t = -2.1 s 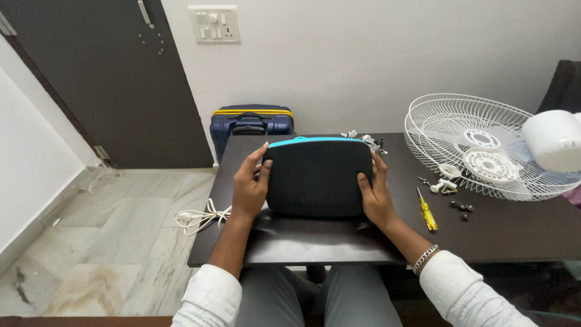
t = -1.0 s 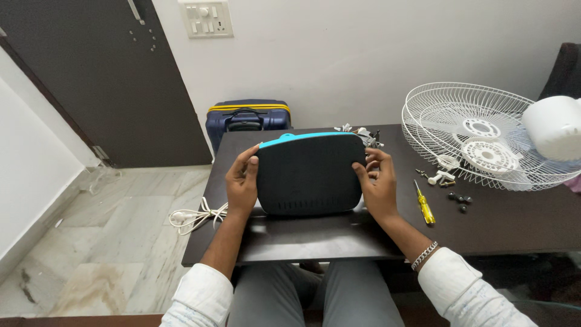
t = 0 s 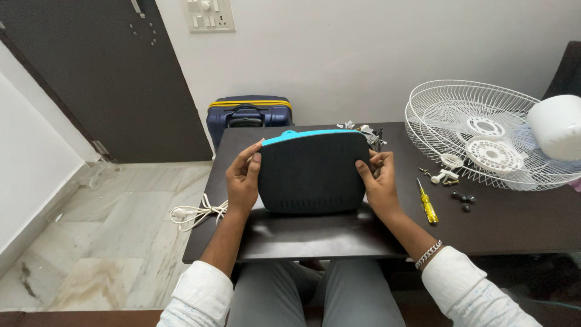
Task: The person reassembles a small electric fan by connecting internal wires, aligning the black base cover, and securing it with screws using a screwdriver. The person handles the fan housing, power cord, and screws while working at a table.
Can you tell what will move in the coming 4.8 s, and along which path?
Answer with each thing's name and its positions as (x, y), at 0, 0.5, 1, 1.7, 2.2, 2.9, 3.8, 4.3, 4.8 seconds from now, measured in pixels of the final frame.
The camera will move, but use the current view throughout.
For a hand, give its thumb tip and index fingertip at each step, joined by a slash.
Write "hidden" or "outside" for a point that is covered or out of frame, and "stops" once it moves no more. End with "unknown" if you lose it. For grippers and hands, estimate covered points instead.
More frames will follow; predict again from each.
black and teal fan base: (313, 173) (313, 172) (315, 173) (312, 173) (314, 172) (314, 171) (313, 171) (307, 187) (307, 189)
small metal screw: hidden hidden hidden hidden hidden hidden (328, 175) (344, 177) (341, 172)
left hand: (258, 159)/(261, 147) (260, 155)/(264, 144) (316, 147)/(300, 120) (340, 144)/(306, 141) (341, 142)/(306, 140) (343, 142)/(310, 139) (341, 144)/(308, 138) (338, 165)/(305, 150) (338, 165)/(304, 153)
right hand: (359, 161)/(372, 160) (356, 163)/(364, 137) (354, 166)/(363, 141) (391, 168)/(394, 160) (471, 198)/(470, 188) (454, 179)/(457, 169) (331, 186)/(328, 177) (343, 188)/(342, 179) (346, 189)/(343, 175)

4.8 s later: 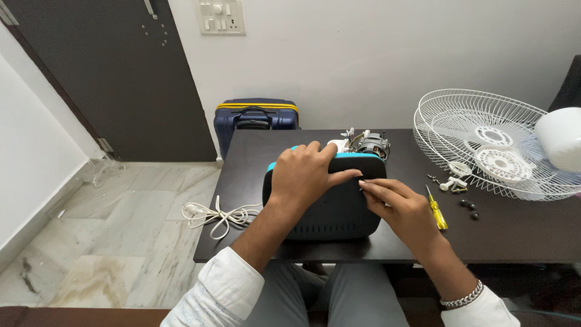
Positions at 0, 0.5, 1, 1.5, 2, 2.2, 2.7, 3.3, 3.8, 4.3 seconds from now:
black and teal fan base: (325, 196) (324, 185) (321, 169) (321, 172) (323, 180) (320, 179) (322, 180) (322, 186) (322, 190) (319, 190)
small metal screw: (361, 180) (371, 167) (372, 150) (376, 161) (377, 162) (370, 157) (371, 154) (367, 148) stops
left hand: (359, 173)/(323, 159) (356, 162)/(321, 151) (349, 147)/(318, 135) (349, 147)/(315, 140) (351, 155)/(335, 134) (353, 154)/(332, 136) (352, 157)/(353, 135) (351, 161)/(353, 139) (351, 165)/(352, 141) (351, 165)/(355, 140)
right hand: (365, 198)/(363, 183) (373, 181)/(375, 167) (373, 156)/(378, 145) (377, 168)/(381, 159) (378, 170)/(380, 161) (370, 166)/(372, 157) (373, 158)/(373, 152) (370, 152)/(371, 147) (371, 155)/(373, 143) (369, 158)/(367, 145)

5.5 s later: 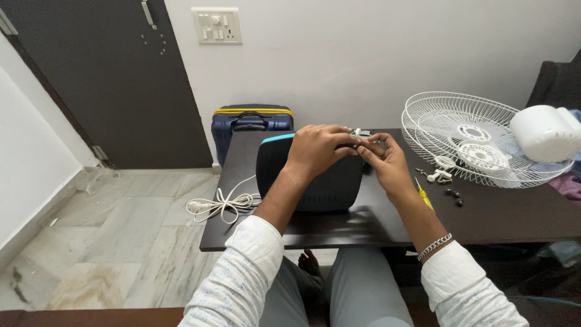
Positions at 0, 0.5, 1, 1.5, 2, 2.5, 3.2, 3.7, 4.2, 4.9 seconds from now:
yellow screwdriver: (424, 195) (422, 192) (417, 172) (390, 165) (376, 170) (377, 166) (370, 162) (372, 161) (378, 178) (383, 193)
right hand: (363, 149)/(368, 141) (398, 191)/(421, 180) (416, 180)/(420, 173) (381, 168)/(387, 153) (369, 171)/(370, 160) (370, 169)/(373, 156) (361, 166)/(377, 157) (366, 170)/(364, 162) (356, 171)/(363, 156) (375, 192)/(379, 185)

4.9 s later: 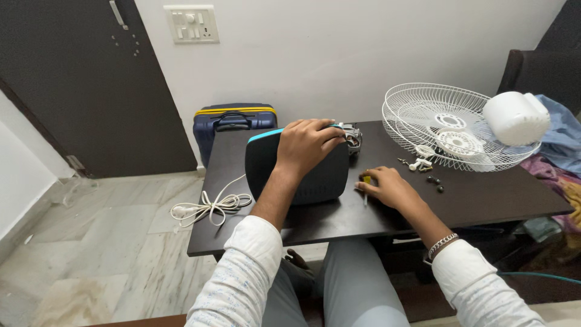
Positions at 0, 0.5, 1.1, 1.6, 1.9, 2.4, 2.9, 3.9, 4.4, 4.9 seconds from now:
yellow screwdriver: (367, 183) (385, 150) (359, 154) (360, 152) hidden hidden hidden hidden (345, 152) (346, 147)
right hand: (360, 184)/(363, 176) (372, 158)/(380, 149) (351, 158)/(358, 145) (351, 156)/(359, 143) (346, 153)/(354, 135) (345, 158)/(345, 140) (339, 163)/(338, 148) (346, 156)/(344, 145) (343, 170)/(335, 167) (343, 165)/(340, 161)

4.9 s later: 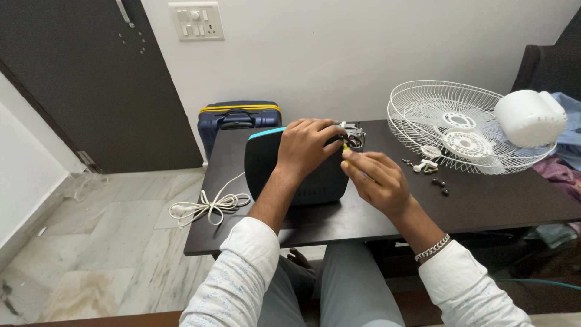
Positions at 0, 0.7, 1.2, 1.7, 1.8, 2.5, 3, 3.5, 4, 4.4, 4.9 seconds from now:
yellow screwdriver: (347, 149) (347, 154) (341, 144) (341, 149) (342, 149) (345, 147) (346, 147) (347, 144) (349, 148) (350, 150) (359, 146)
right hand: (344, 168)/(340, 163) (339, 172)/(338, 161) (341, 164)/(332, 156) (330, 169)/(336, 163) (331, 167)/(339, 162) (344, 164)/(344, 161) (345, 169)/(343, 160) (341, 158)/(350, 151) (356, 158)/(348, 146) (350, 161)/(350, 160) (367, 154)/(365, 140)

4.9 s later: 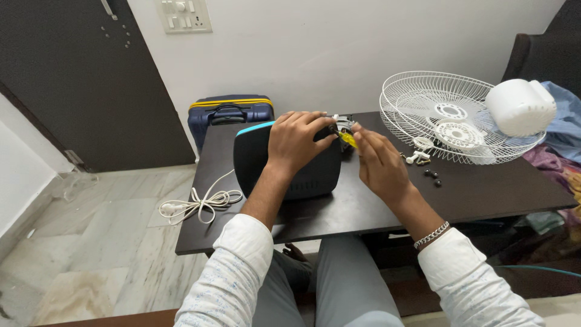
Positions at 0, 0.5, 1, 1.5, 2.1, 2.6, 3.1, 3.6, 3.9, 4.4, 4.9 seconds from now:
yellow screwdriver: (348, 139) (338, 145) (340, 154) (338, 149) (335, 143) (326, 152) (341, 159) (354, 155) (352, 155) (347, 155) (350, 144)
right hand: (356, 147)/(353, 132) (331, 160)/(337, 158) (331, 162)/(336, 144) (335, 154)/(330, 147) (330, 151)/(326, 145) (317, 168)/(321, 163) (332, 164)/(339, 152) (344, 158)/(353, 144) (343, 158)/(351, 145) (338, 161)/(346, 147) (342, 148)/(349, 134)

